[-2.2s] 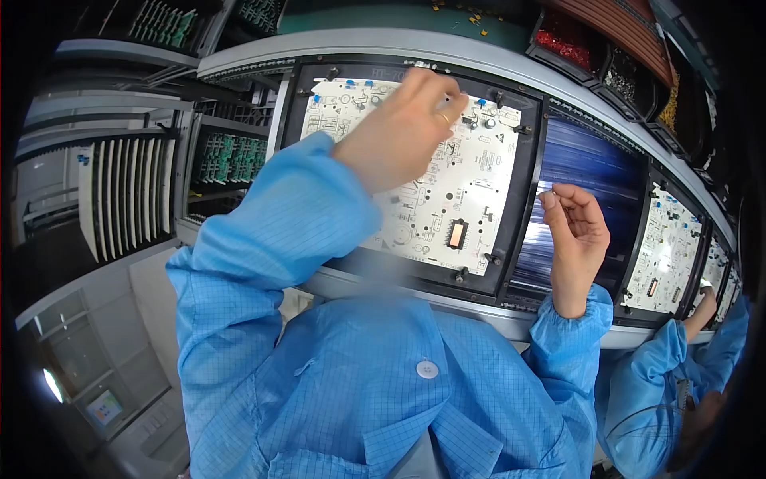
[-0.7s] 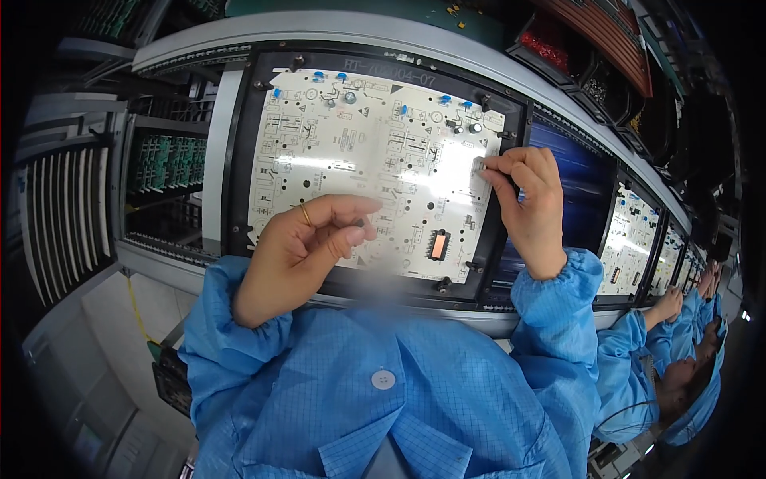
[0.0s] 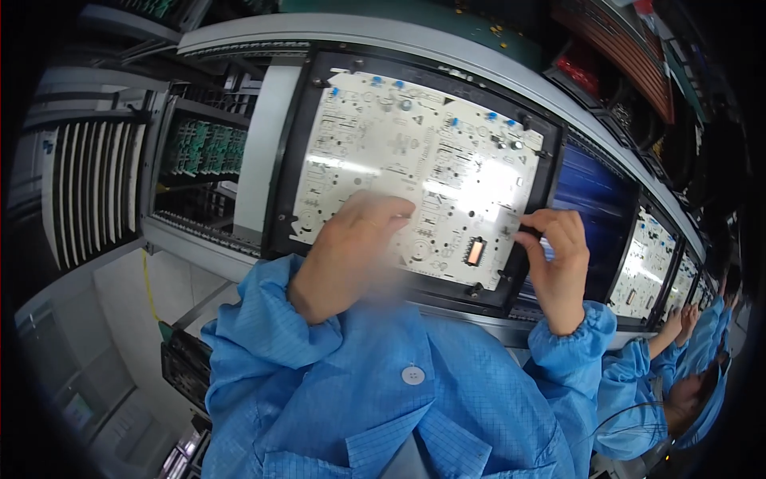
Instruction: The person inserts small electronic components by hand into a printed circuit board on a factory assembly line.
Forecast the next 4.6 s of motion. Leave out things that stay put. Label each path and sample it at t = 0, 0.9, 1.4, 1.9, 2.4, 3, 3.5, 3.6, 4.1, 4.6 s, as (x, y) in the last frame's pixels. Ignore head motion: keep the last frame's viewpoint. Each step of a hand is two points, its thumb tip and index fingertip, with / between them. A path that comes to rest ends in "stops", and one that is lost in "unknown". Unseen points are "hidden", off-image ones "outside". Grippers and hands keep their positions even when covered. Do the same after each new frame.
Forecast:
small black capacitor: hidden (383, 193) (381, 176) (380, 174) (379, 157) (391, 112) (394, 113) (395, 113) (404, 114) (409, 114)
left hand: (393, 223)/(409, 210) (369, 204)/(377, 185) (367, 177)/(379, 161) (374, 184)/(377, 168) (371, 165)/(373, 152) (382, 119)/(387, 103) (384, 120)/(391, 106) (384, 120)/(392, 106) (395, 121)/(399, 106) (397, 120)/(401, 106)
right hand: (527, 236)/(530, 221) (532, 238)/(536, 228) (542, 231)/(545, 219) (545, 231)/(546, 221) (553, 230)/(553, 221) (550, 230)/(551, 223) (553, 231)/(554, 222) (554, 230)/(555, 221) (558, 231)/(559, 222) (562, 227)/(562, 218)

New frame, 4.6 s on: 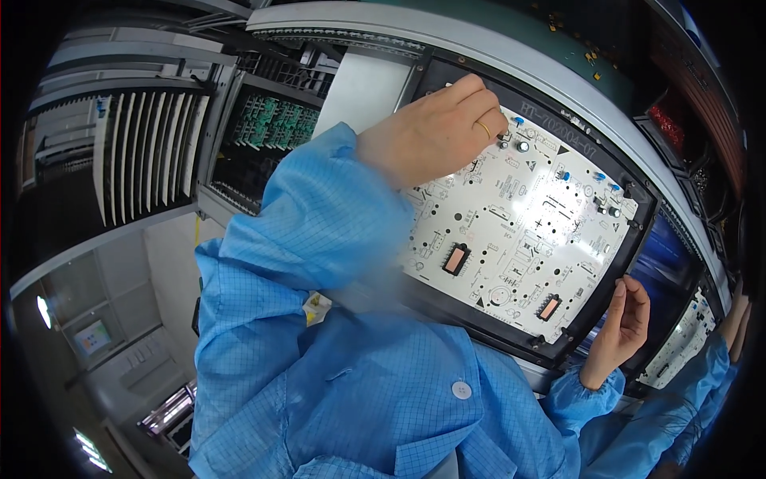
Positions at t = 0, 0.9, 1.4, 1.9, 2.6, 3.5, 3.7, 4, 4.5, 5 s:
small black capacitor: (500, 137) (515, 148) (523, 154) stops
left hand: (488, 142)/(494, 127) (487, 148)/(496, 136) (455, 170)/(477, 159) (547, 300)/(569, 288) (683, 164)/(692, 154) (380, 143)/(405, 131) (378, 145)/(404, 133) (378, 151)/(404, 139) (376, 153)/(401, 141) (422, 190)/(435, 160)
right hand: (621, 289)/(624, 278) (628, 287)/(633, 278) (639, 296)/(641, 273) (634, 312)/(636, 302) (630, 313)/(636, 305) (549, 224)/(556, 213) (548, 219)/(555, 208) (548, 219)/(553, 208) (552, 217)/(557, 207) (669, 142)/(660, 112)

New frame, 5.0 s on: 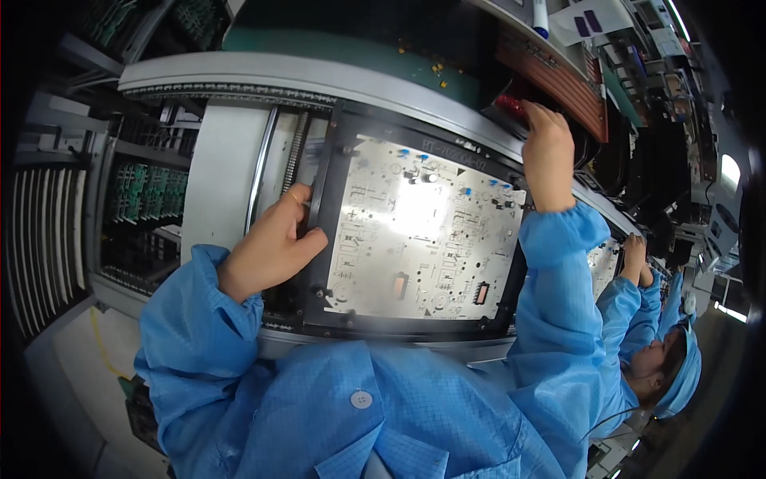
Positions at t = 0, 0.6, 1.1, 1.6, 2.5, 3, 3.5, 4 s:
white circuit board in black carrier frame: (427, 224) (407, 223) (430, 237) stops
left hand: (321, 231)/(323, 199) (263, 179)/(268, 171) (413, 261)/(445, 248) (482, 298)/(480, 309) (477, 297)/(476, 295) (453, 284)/(467, 274) (439, 273)/(461, 267) (444, 277)/(469, 267)
right hand: (534, 126)/(523, 104) (539, 113)/(535, 106) (463, 280)/(459, 273) (490, 294)/(503, 285) (487, 290)/(481, 283) (499, 252)/(503, 247) (502, 254)/(503, 251) (461, 297)/(458, 295)

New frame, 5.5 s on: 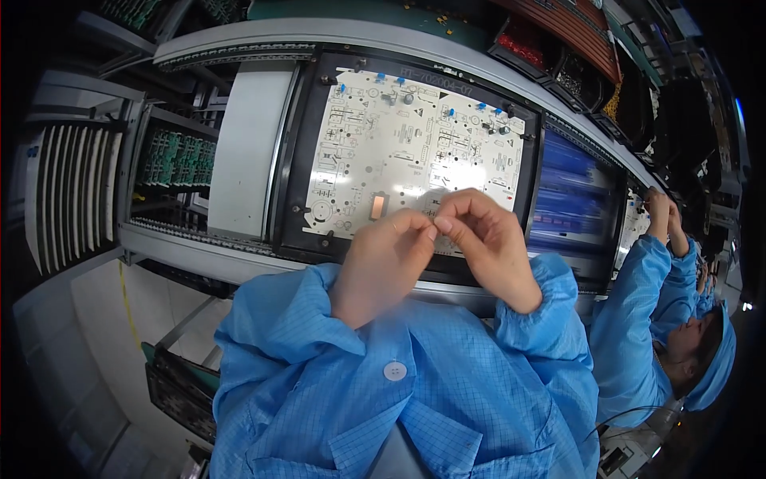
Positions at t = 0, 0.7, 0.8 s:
left hand: (431, 240)/(431, 235) (410, 231)/(419, 220) (409, 231)/(419, 221)
right hand: (446, 219)/(442, 216) (429, 173)/(431, 166) (429, 174)/(431, 166)

